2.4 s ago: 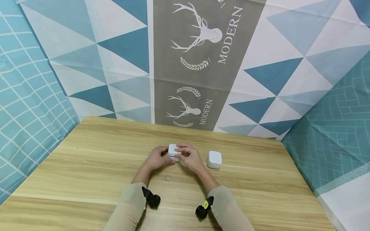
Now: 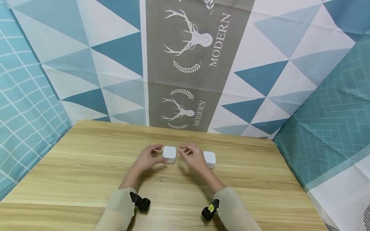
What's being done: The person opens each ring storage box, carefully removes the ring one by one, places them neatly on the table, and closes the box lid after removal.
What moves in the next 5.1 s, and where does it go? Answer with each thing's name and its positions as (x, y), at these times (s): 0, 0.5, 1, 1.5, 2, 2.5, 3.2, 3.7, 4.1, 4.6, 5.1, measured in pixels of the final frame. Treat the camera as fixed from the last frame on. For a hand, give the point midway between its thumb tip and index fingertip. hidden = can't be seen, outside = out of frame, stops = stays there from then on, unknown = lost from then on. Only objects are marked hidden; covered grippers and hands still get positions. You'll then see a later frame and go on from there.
left hand: (161, 153) (167, 151) (177, 151) (186, 152) (194, 157) (198, 159) (200, 162) stops
right hand: (175, 150) (182, 149) (192, 147) (203, 147) (210, 150) (214, 153) (213, 159) (210, 160) stops

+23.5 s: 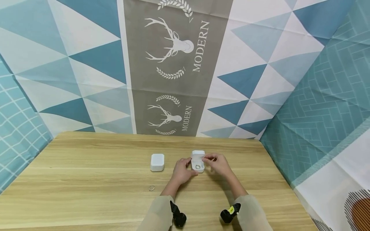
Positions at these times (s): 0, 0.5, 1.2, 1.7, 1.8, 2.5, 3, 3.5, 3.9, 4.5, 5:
right hand: (200, 161) (199, 163) (195, 165) stops

